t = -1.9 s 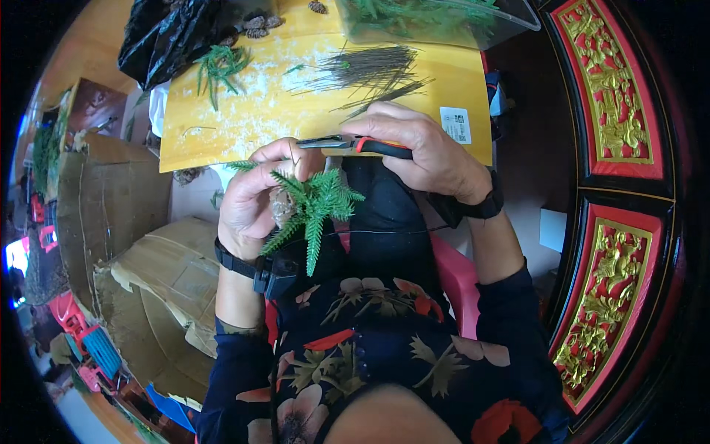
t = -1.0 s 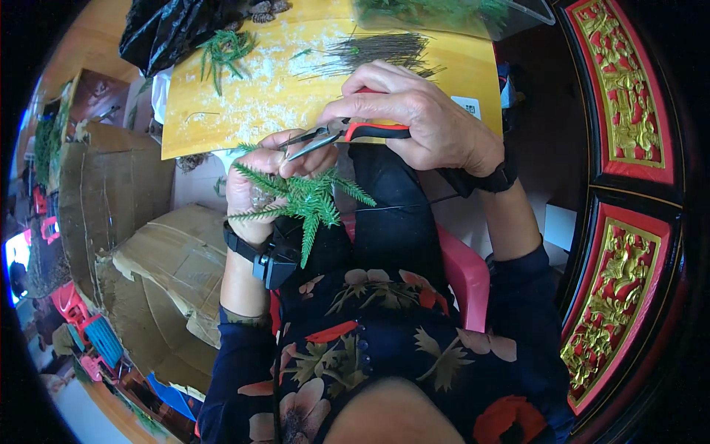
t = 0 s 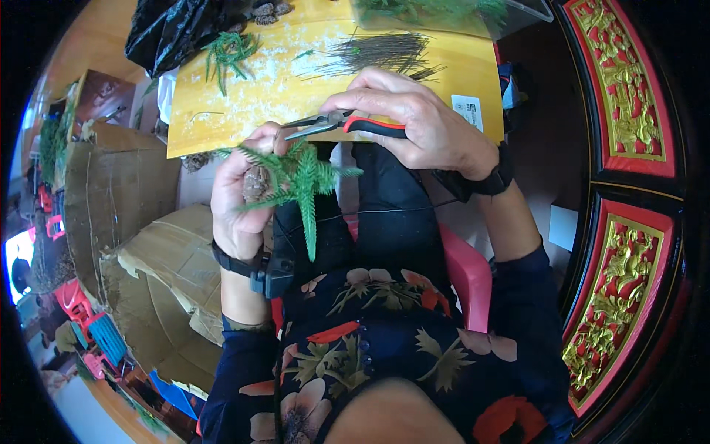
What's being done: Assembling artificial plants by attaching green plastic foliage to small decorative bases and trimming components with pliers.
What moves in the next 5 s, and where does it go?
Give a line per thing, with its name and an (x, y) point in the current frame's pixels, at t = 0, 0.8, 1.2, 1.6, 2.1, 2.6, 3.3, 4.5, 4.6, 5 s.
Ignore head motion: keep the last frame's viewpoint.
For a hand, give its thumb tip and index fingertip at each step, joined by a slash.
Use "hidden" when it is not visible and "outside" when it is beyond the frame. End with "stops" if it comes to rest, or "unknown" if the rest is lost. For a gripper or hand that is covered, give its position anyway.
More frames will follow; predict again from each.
red and black needle-nose pliers: (346, 122) (334, 121) (343, 126) (336, 133) (341, 123) (349, 124) (339, 129) (340, 129) (340, 129) (336, 120)
green plastic sprig with attached pine cone: (291, 180) (290, 156) (287, 155) (299, 173) (305, 163) (301, 156) (302, 170) (299, 151) stops
left hand: (261, 142)/(280, 137) (288, 129)/(289, 127) (279, 132)/(283, 126) (269, 142)/(282, 135) (295, 147)/(301, 133) (297, 138)/(295, 124) (279, 149)/(294, 128) (291, 134)/(289, 117) (291, 133)/(289, 117) (284, 135)/(286, 120)
right hand: (361, 132)/(333, 107) (355, 139)/(343, 120) (362, 149)/(354, 121) (355, 147)/(331, 118) (358, 141)/(350, 121) (364, 145)/(359, 121) (355, 147)/(335, 116) (354, 155)/(349, 131) (354, 153)/(351, 131) (360, 136)/(360, 120)

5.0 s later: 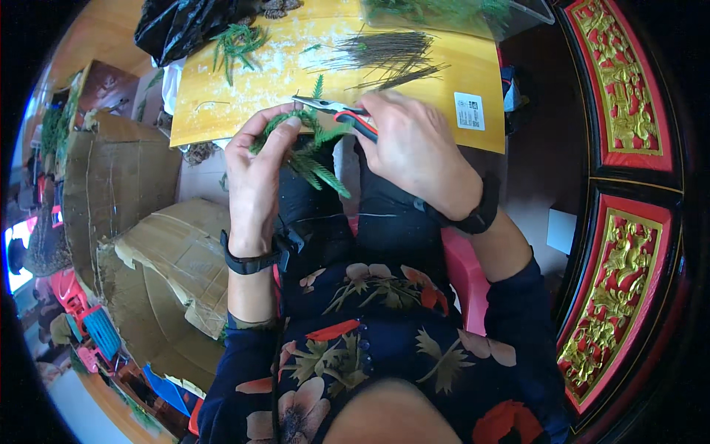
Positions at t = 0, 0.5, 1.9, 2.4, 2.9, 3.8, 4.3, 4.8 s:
red and black needle-nose pliers: (342, 111) (294, 88) (309, 114) (316, 110) (323, 112) outside (467, 83) (457, 78)
green plastic sprig with attached pine cone: (303, 142) (279, 128) (284, 131) (290, 129) (303, 137) outside hidden hidden
left hand: (290, 123)/(293, 109) (255, 119)/(257, 101) (262, 124)/(266, 104) (275, 126)/(275, 105) (263, 128)/(271, 106) (307, 110)/(283, 76) (365, 111)/(357, 105) (343, 97)/(340, 88)
right hand: (365, 128)/(365, 112) (328, 85)/(323, 68) (337, 141)/(335, 116) (340, 137)/(339, 114) (350, 128)/(348, 111) outside (454, 99)/(481, 75) (437, 96)/(467, 68)

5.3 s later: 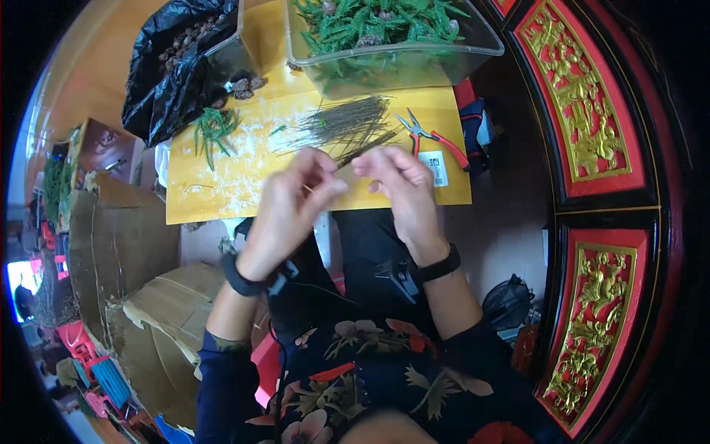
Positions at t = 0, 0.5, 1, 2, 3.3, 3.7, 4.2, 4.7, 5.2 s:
small brown pine cone: (294, 64) (290, 82) (285, 103) (318, 185) (318, 190) (316, 187) (322, 191) (328, 207) (327, 221)
thin brown wire: (338, 169) (379, 154) (365, 165) (336, 186) (305, 183) (300, 181) (307, 187) (316, 197) (320, 202)
left hand: (336, 183)/(328, 172) (293, 69)/(289, 58) (300, 109)/(296, 97) (337, 195)/(313, 176) (297, 190)/(311, 169) (296, 190)/(303, 171) (300, 193)/(308, 177) (303, 200)/(320, 191) (312, 203)/(321, 209)
right hand: (377, 153)/(365, 154) (381, 166)/(368, 166) (374, 173)/(367, 168) (353, 189)/(353, 183) (346, 201)/(348, 198) (337, 204)/(340, 202) (348, 191)/(346, 188) (353, 193)/(352, 190) (348, 205)/(352, 200)

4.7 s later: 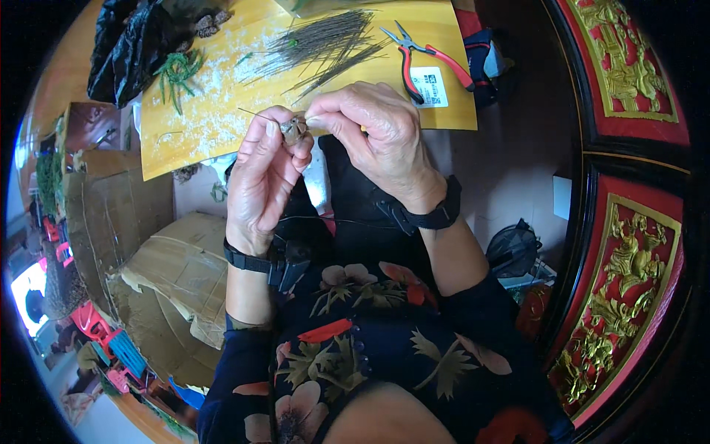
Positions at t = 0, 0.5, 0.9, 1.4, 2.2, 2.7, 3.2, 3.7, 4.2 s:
small brown pine cone: (294, 131) (293, 148) (287, 135) (298, 142) (308, 138) (313, 143) (297, 145) (294, 148) (294, 129)
thin brown wire: (277, 121) (283, 126) (274, 115) (308, 111) (315, 104) (318, 118) (302, 120) (297, 135) (302, 116)
left hand: (263, 126)/(283, 114) (275, 129)/(287, 135) (270, 120)/(280, 124) (286, 124)/(309, 127) (303, 124)/(322, 128) (308, 130)/(315, 136) (293, 134)/(307, 138) (286, 144)/(307, 149) (294, 134)/(300, 136)
right hand: (324, 112)/(321, 109) (319, 127)/(322, 121) (312, 121)/(306, 113) (317, 120)/(315, 115) (319, 112)/(315, 112) (329, 129)/(329, 123) (314, 126)/(309, 118) (310, 134)/(302, 127) (307, 125)/(311, 114)

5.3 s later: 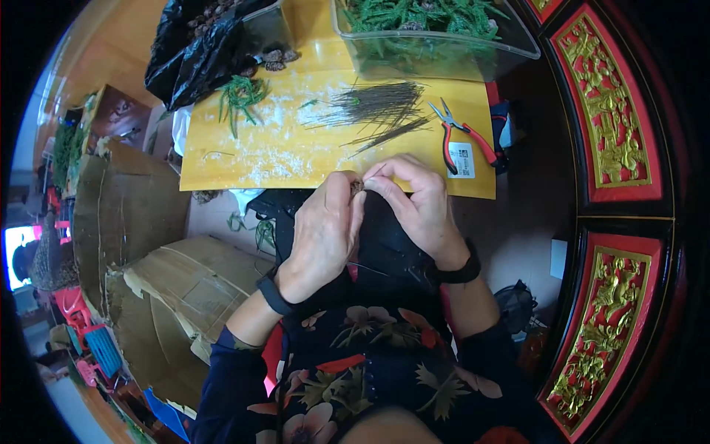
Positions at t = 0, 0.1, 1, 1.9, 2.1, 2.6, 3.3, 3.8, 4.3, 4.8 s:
green plastic sprig: (240, 95) (240, 95) (234, 90) (298, 124) (321, 128) (317, 135) (320, 136) (332, 156) (339, 162) (339, 161)
small brown pine cone: (357, 188) (358, 187) (350, 205) (338, 186) (322, 188) (330, 190) (330, 193) (338, 196) (345, 187) (354, 185)
left hand: (360, 195)/(350, 183) (364, 197)/(355, 180) (224, 82)/(223, 72) (292, 144)/(287, 129) (307, 148)/(303, 133) (317, 157)/(313, 148) (317, 164)/(312, 157) (318, 165)/(327, 158) (316, 167)/(326, 161) (333, 180)/(333, 173)
right hand: (374, 180)/(373, 179) (375, 183)/(373, 184) (371, 196)/(369, 195) (360, 165)/(362, 170) (339, 165)/(345, 160) (348, 165)/(357, 170) (349, 164)/(358, 169) (348, 170)/(352, 150) (339, 195)/(365, 159) (354, 195)/(359, 159)

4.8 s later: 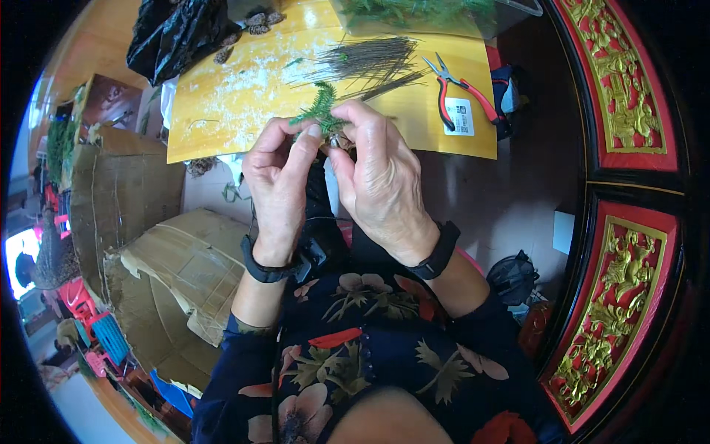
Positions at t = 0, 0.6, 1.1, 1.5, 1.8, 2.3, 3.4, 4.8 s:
green plastic sprig: (323, 114) (314, 121) (321, 132) (348, 161) (345, 193) (346, 166) (343, 167) (348, 142)
small brown pine cone: (338, 138) (333, 154) (316, 172) (317, 178) (306, 188) (316, 178) (309, 178) hidden
thin brown wire: hidden hidden (310, 125) (324, 128) hidden hidden hidden hidden
left hand: (316, 134)/(316, 127) (318, 143)/(310, 130) (312, 146)/(313, 134) (316, 147)/(325, 140) (317, 151)/(334, 151) (327, 150)/(332, 144) (319, 144)/(328, 140) (339, 140)/(339, 140)
right hand: (340, 150)/(341, 107) (331, 160)/(329, 115) (336, 130)/(333, 112) (336, 131)/(336, 131) (336, 141)/(331, 138) (351, 141)/(340, 121) (350, 144)/(338, 130) (452, 101)/(472, 90)

